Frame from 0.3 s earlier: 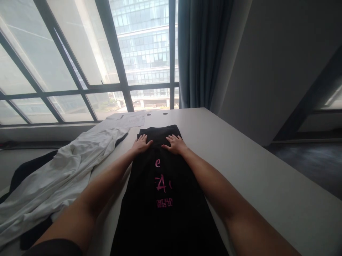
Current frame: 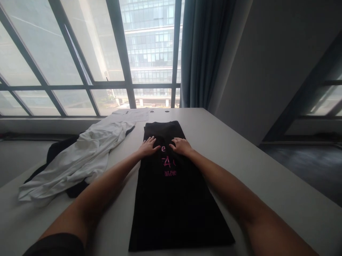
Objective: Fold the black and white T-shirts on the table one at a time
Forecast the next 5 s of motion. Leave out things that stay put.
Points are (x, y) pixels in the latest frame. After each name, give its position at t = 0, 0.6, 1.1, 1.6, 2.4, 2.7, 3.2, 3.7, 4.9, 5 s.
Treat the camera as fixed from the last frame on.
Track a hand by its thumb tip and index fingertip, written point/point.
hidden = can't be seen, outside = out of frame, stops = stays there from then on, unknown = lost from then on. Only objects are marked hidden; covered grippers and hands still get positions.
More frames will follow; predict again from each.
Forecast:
black T-shirt with pink print: (168, 158) (167, 163) (168, 165) (167, 167) (168, 162) (168, 161) (168, 157) (168, 152) stops
left hand: (160, 147)/(157, 140) (167, 188)/(168, 184) (173, 186)/(173, 186) (166, 224)/(167, 208) (156, 170)/(155, 160) (155, 146)/(150, 140) (156, 134)/(154, 130) (158, 128)/(156, 125) (154, 172)/(157, 163) (153, 179)/(157, 171)
right hand: (170, 145)/(171, 142) (176, 185)/(178, 180) (181, 175)/(180, 171) (172, 188)/(169, 184) (182, 170)/(180, 161) (175, 149)/(177, 142) (172, 138)/(174, 133) (172, 131)/(174, 127) (183, 160)/(181, 157) (185, 162)/(182, 161)

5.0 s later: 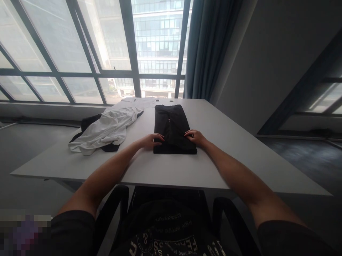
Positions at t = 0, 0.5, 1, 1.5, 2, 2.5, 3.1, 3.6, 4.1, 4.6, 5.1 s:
left hand: (163, 143)/(165, 140) (159, 148)/(163, 145) (159, 144)/(160, 145) (158, 152)/(161, 145) (158, 138)/(158, 138) (158, 138)/(156, 139) (158, 123)/(158, 121) (157, 118)/(156, 115) (168, 131)/(166, 126) (164, 129)/(157, 124) (157, 125)/(156, 119)
right hand: (187, 136)/(184, 136) (192, 154)/(184, 143) (188, 151)/(187, 148) (186, 150)/(185, 144) (190, 140)/(186, 138) (190, 138)/(187, 139) (188, 119)/(186, 118) (184, 117)/(187, 115) (175, 131)/(176, 126) (179, 129)/(185, 124) (186, 125)/(187, 120)

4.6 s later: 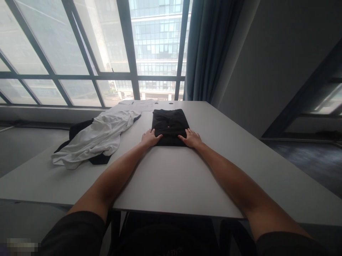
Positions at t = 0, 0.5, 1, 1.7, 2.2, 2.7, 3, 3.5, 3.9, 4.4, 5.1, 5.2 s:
left hand: (162, 135)/(155, 129) (154, 131)/(153, 124) (157, 131)/(156, 127) (153, 124)/(150, 120) (156, 123)/(154, 119) (157, 140)/(158, 138) (157, 140)/(157, 141) (152, 115)/(149, 119) (154, 130)/(153, 125) (156, 128)/(153, 127) (154, 114)/(149, 110) (158, 118)/(153, 115)
right hand: (179, 135)/(185, 129) (187, 131)/(188, 124) (194, 131)/(191, 126) (191, 126)/(191, 122) (187, 124)/(189, 119) (187, 140)/(184, 138) (191, 141)/(189, 141) (189, 114)/(188, 112) (184, 132)/(182, 128) (176, 127)/(181, 124) (179, 117)/(184, 112) (176, 118)/(180, 114)

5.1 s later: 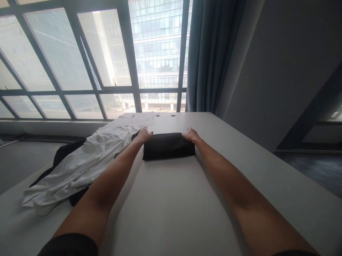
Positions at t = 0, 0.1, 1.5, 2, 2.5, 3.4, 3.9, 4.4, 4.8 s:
black T-shirt with pink print: (168, 146) (168, 145) (167, 147) (167, 148) (168, 147) (180, 144) (222, 139) (214, 141) (217, 142)
left hand: (154, 131)/(148, 126) (158, 135)/(153, 131) (165, 137)/(161, 134) (153, 135)/(147, 134) (165, 151)/(160, 144) (158, 151)/(155, 145) (157, 152)/(156, 151) stops
right hand: (182, 133)/(187, 128) (179, 134)/(183, 129) (166, 138)/(167, 135) (178, 138)/(185, 136) (176, 148)/(181, 142) (196, 140)/(202, 136) (240, 142)/(253, 140) (217, 147)/(222, 148) (197, 149)/(201, 142)

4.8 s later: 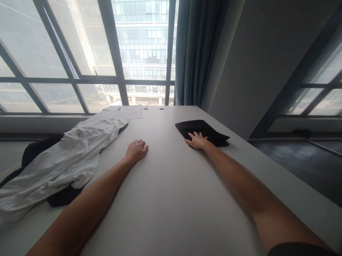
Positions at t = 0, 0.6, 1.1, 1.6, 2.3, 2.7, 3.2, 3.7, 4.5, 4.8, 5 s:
black T-shirt with pink print: (203, 132) (207, 124) (207, 123) (204, 126) (214, 131) stops
white T-shirt: (67, 158) (67, 158) (67, 158) (67, 158) (78, 149) (83, 145) (107, 146) (157, 133) (149, 131) (156, 127) (162, 135)
right hand: (184, 140)/(188, 133) (197, 128)/(200, 124) (200, 129)/(199, 127) (194, 126)/(200, 125) (186, 138)/(186, 134) (186, 138)/(187, 135) (186, 138)/(187, 138) (179, 143)/(177, 136) (184, 122)/(188, 123) (219, 115)/(221, 117) (228, 123)/(231, 123)

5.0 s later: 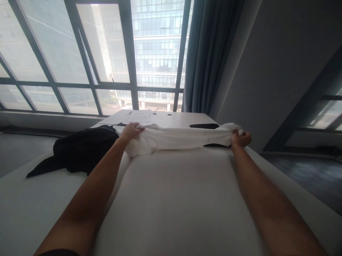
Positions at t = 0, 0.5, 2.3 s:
white T-shirt: (168, 138) (162, 144) (159, 151)
left hand: (144, 130)/(141, 130) (144, 148)/(146, 141) unknown
right hand: (235, 131)/(239, 132) (197, 146)/(197, 138) (170, 165)/(171, 165)

